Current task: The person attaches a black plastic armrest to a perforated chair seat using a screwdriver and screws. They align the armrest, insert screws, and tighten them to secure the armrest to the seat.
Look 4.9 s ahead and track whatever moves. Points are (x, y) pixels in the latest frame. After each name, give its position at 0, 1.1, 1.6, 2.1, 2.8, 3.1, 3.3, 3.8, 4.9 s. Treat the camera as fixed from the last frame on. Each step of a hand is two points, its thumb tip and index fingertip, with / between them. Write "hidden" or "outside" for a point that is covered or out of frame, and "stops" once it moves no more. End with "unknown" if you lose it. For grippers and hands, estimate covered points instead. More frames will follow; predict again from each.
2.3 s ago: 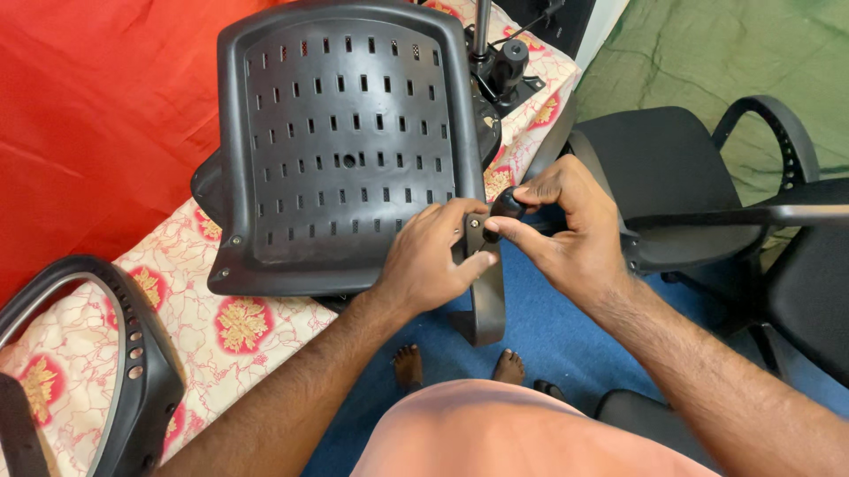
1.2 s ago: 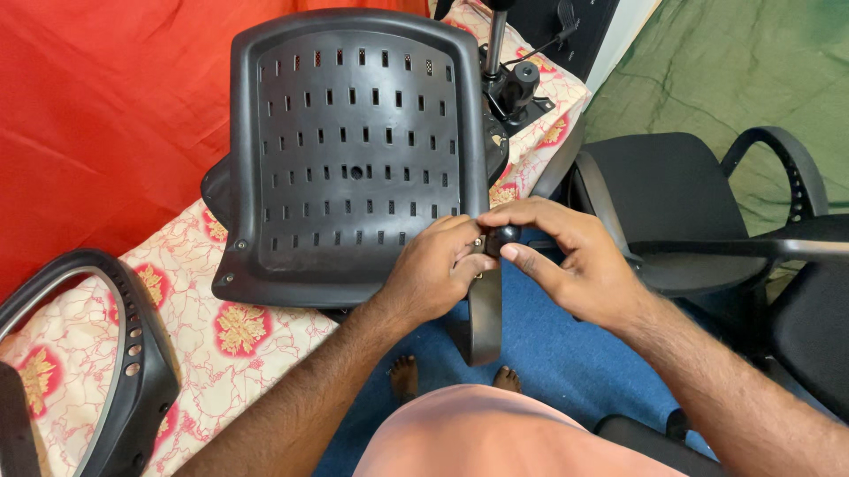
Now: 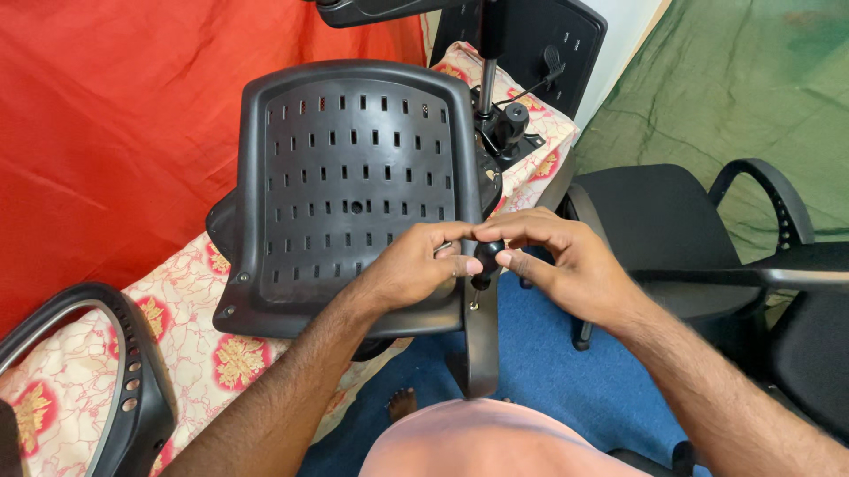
black-handled screwdriver: (487, 260) (478, 261) (482, 267) (496, 266) (498, 259) (468, 237) (407, 248) (268, 359) (397, 187)
small bunch of metal screws: (444, 246) (451, 252) (446, 257) (454, 262) (415, 268) (365, 274) (316, 299) (220, 377) (236, 358)
left hand: (479, 272)/(490, 237) (493, 288)/(475, 248) (484, 296)/(487, 258) (494, 292)/(483, 259) (413, 264)/(421, 257) (368, 284)/(375, 259) (322, 303)/(321, 279) (195, 370)/(218, 353) (319, 262)/(315, 253)
right hand: (503, 264)/(486, 236) (483, 273)/(477, 250) (486, 283)/(480, 249) (480, 283)/(506, 251) (490, 263)/(503, 229) (456, 238)/(462, 195) (375, 228)/(371, 189) (219, 379)/(211, 374) (395, 127)/(380, 136)

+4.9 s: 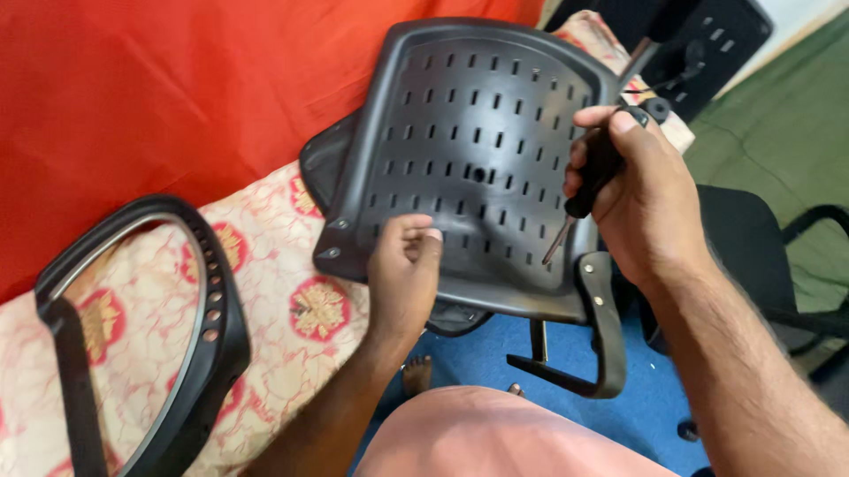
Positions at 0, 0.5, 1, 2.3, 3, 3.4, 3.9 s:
black-handled screwdriver: (590, 183) (698, 268) (692, 273) stops
left hand: (438, 235)/(432, 223) (563, 329)/(589, 274) (568, 323)/(598, 283) (574, 312)/(600, 288) (571, 314)/(598, 291) (565, 316)/(581, 289) (563, 314)/(585, 286)
right hand: (625, 118)/(585, 120) (780, 230)/(726, 233) (758, 239)/(711, 242) (701, 292)/(698, 243) (666, 284)/(689, 255) (667, 292)/(693, 265) (687, 306)/(708, 277)

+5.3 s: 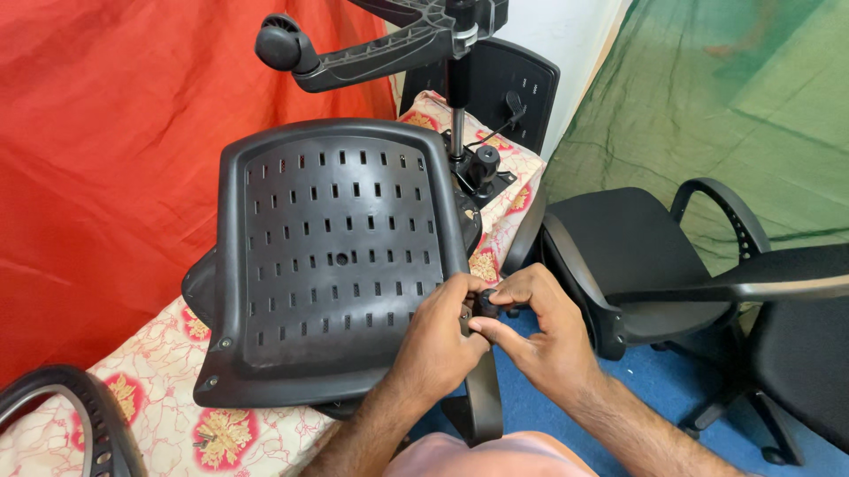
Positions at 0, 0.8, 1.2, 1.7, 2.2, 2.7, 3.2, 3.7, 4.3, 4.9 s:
left hand: (486, 327)/(480, 288) (486, 339)/(479, 281) (489, 338)/(475, 272) (486, 330)/(479, 257) (482, 340)/(476, 294) (475, 331)/(482, 296) (486, 349)/(473, 300) (480, 346)/(486, 312) (488, 338)/(487, 309) (486, 343)/(481, 302)
right hand: (474, 327)/(500, 301) (471, 335)/(477, 303) (482, 335)/(476, 303) (483, 324)/(480, 289) (468, 336)/(489, 300) (487, 318)/(464, 287) (472, 334)/(472, 298) (489, 336)/(466, 305) (480, 337)/(473, 300) (463, 337)/(481, 302)

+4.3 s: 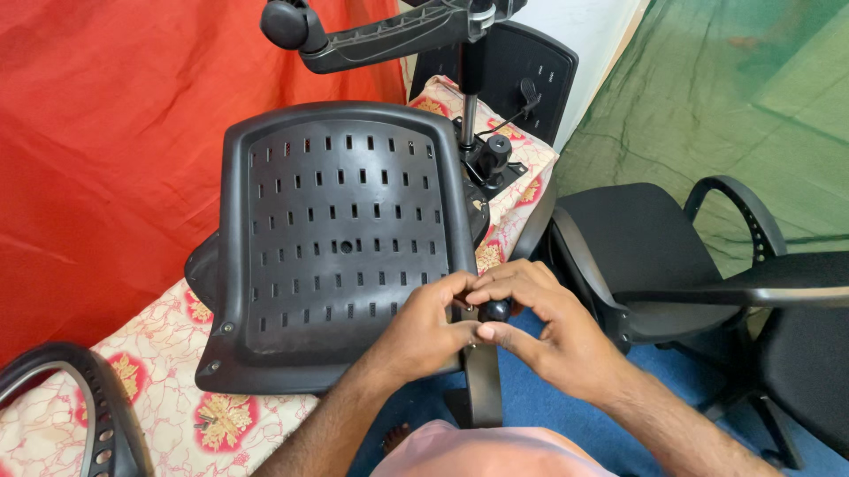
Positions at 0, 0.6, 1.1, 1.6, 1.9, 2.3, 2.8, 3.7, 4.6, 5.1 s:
right hand: (485, 334)/(480, 297) (468, 332)/(488, 298) (492, 341)/(473, 306) (475, 342)/(501, 305) (495, 333)/(476, 302) (471, 335)/(486, 301) (497, 336)/(477, 306) (495, 335)/(476, 300) (496, 323)/(472, 286) (473, 320)/(502, 297)

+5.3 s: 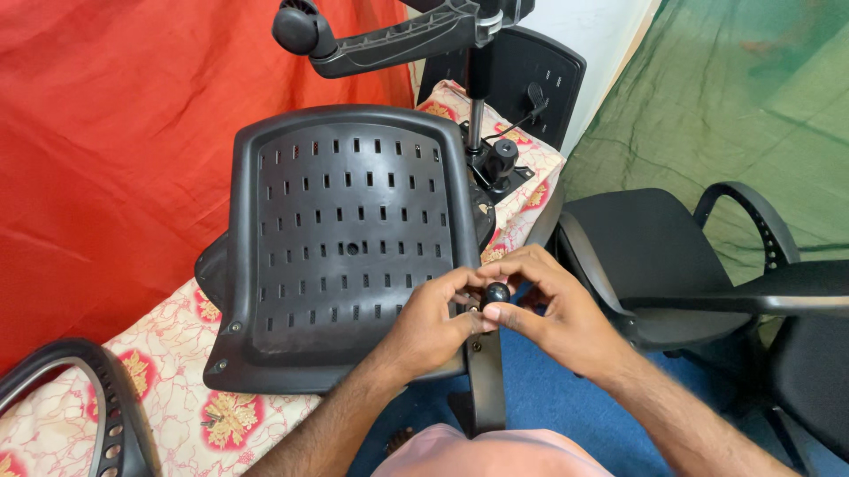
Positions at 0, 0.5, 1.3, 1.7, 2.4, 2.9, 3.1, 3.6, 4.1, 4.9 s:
black-handled screwdriver: (494, 298) (489, 309) (490, 311) (495, 307) (497, 304) (497, 309) (498, 309) (503, 314) (489, 311) (497, 314)
left hand: (496, 324)/(496, 293) (496, 339)/(486, 292) (491, 338)/(488, 292) (496, 332)/(489, 296) (495, 347)/(494, 283) (490, 327)/(489, 284) (489, 326)/(495, 286) (507, 339)/(495, 273) (481, 331)/(488, 271) (494, 333)/(495, 272)
right hand: (490, 317)/(485, 282) (477, 323)/(494, 298) (490, 329)/(481, 295) (473, 323)/(509, 303) (482, 321)/(506, 298) (499, 327)/(478, 295) (493, 327)/(477, 291) (474, 334)/(510, 308) (495, 326)/(476, 290) (505, 336)/(483, 298)

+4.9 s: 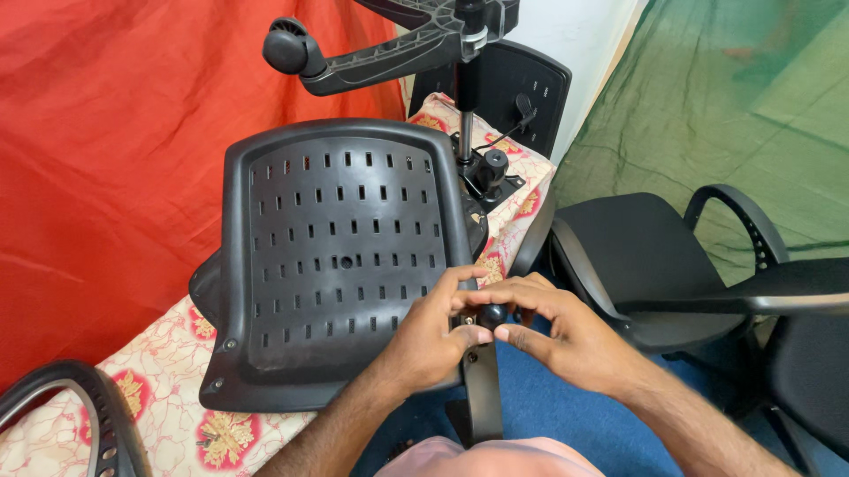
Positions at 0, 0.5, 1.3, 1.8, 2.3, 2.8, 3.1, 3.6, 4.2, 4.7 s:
black-handled screwdriver: (490, 317) (501, 318) (501, 317) (479, 320) (488, 315) (488, 318) (496, 321) (487, 273) (486, 272) (487, 284)
left hand: (487, 336)/(488, 276) (499, 351)/(493, 282) (498, 362)/(494, 304) (480, 349)/(482, 318) (490, 354)/(503, 305) (486, 342)/(492, 313) (485, 334)/(502, 313) (485, 286)/(492, 262) (482, 287)/(490, 265) (488, 310)/(486, 271)
right hand: (498, 339)/(475, 301) (478, 334)/(516, 310) (488, 330)/(513, 306) (489, 342)/(466, 304) (480, 335)/(495, 304) (498, 336)/(480, 300) (492, 338)/(498, 309) (491, 281)/(488, 248) (488, 277)/(486, 250) (470, 296)/(503, 271)

